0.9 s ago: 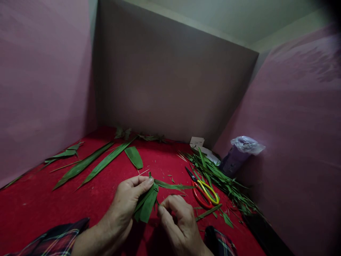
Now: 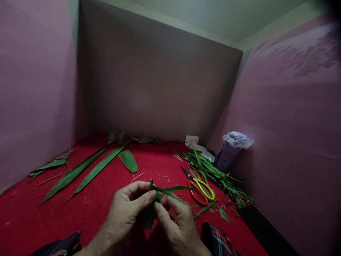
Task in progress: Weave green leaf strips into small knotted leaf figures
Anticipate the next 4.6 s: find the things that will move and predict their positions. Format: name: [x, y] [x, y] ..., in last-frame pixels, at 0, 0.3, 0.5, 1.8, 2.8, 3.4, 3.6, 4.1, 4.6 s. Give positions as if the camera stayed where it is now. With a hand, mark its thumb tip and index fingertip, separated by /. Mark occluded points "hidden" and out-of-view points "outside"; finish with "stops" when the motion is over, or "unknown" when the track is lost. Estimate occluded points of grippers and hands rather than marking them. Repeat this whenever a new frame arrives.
woven green leaf figure: [152, 203] [150, 202] [149, 200] [161, 202] [158, 206] [158, 203] [158, 201] [155, 200] [155, 199]
left hand: [160, 192]/[155, 191] [158, 188]/[152, 188] [156, 186]/[152, 186] [161, 202]/[163, 199] [160, 206]/[158, 206] [159, 203]/[154, 201] [159, 202]/[154, 198] [158, 197]/[151, 193] [160, 197]/[153, 192]
right hand: [157, 203]/[156, 217] [158, 200]/[157, 214] [165, 189]/[160, 201] [167, 199]/[176, 216] [170, 210]/[165, 211] [163, 200]/[164, 205] [161, 195]/[163, 198] [159, 186]/[165, 194] [160, 193]/[164, 197]

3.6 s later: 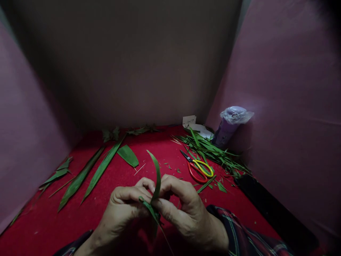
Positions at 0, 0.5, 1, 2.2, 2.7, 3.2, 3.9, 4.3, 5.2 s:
woven green leaf figure: [152, 210] [149, 208] [149, 208] [148, 210] [148, 211] [146, 210] [146, 207] [145, 206] [152, 208]
left hand: [153, 209]/[149, 205] [153, 205]/[146, 200] [154, 204]/[147, 200] [149, 211]/[146, 206] [150, 211]/[145, 205] [151, 213]/[145, 204] [145, 206]/[141, 205] [146, 202]/[144, 200] [153, 207]/[151, 205]
right hand: [154, 204]/[156, 207] [151, 196]/[160, 198] [152, 202]/[158, 203] [158, 215]/[158, 221] [158, 215]/[159, 219] [157, 211]/[154, 218] [156, 209]/[161, 217] [159, 200]/[152, 197] [161, 210]/[157, 217]

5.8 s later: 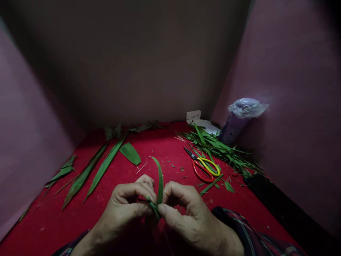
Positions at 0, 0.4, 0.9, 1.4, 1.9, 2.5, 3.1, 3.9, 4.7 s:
left hand: [155, 208]/[153, 205] [155, 206]/[150, 202] [159, 212]/[154, 209] [161, 211]/[161, 206] [157, 204]/[157, 204] [157, 205]/[156, 212] [154, 207]/[154, 207] stops
right hand: [161, 208]/[164, 215] [160, 207]/[160, 213] [159, 210]/[155, 213] [163, 204]/[157, 208] [164, 200]/[165, 204] [156, 216]/[163, 207] [153, 211]/[160, 207] [164, 214]/[159, 214] [160, 210]/[158, 214]

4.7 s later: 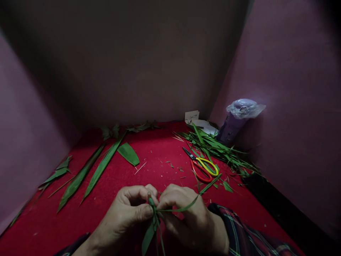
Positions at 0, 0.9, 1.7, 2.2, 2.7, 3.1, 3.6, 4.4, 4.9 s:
woven green leaf figure: [154, 215] [154, 212] [156, 210] [156, 203] [155, 198] [155, 196] [154, 200] stops
left hand: [156, 208]/[154, 208] [157, 207]/[155, 202] [159, 208]/[157, 209] [160, 200]/[156, 205] [158, 198]/[158, 202] [159, 197]/[160, 193] [158, 195]/[159, 195] [157, 194]/[156, 194] [158, 196]/[156, 198]
right hand: [160, 211]/[158, 216] [163, 211]/[159, 209] [166, 201]/[165, 199] [160, 196]/[162, 202] [156, 200]/[160, 205] [161, 194]/[163, 206] [160, 192]/[163, 203] [162, 193]/[166, 205] [162, 200]/[167, 210]

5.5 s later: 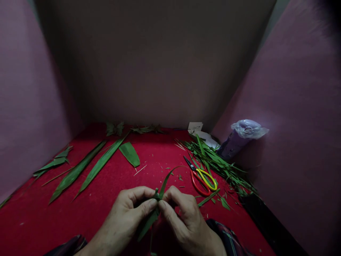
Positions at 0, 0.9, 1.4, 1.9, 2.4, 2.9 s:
right hand: [161, 203]/[164, 215] [164, 202]/[168, 213] [163, 200]/[162, 208] [165, 201]/[163, 206] [162, 199]/[162, 207] [174, 190]/[165, 188]

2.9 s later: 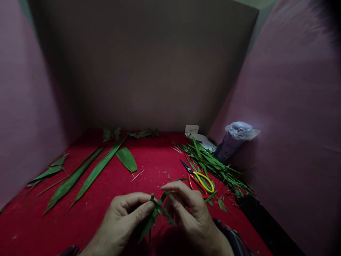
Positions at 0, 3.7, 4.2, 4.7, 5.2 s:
woven green leaf figure: [155, 210] [144, 219] [151, 224] [158, 229] [163, 242]
right hand: [170, 195]/[161, 193] [169, 232]/[164, 248] unknown

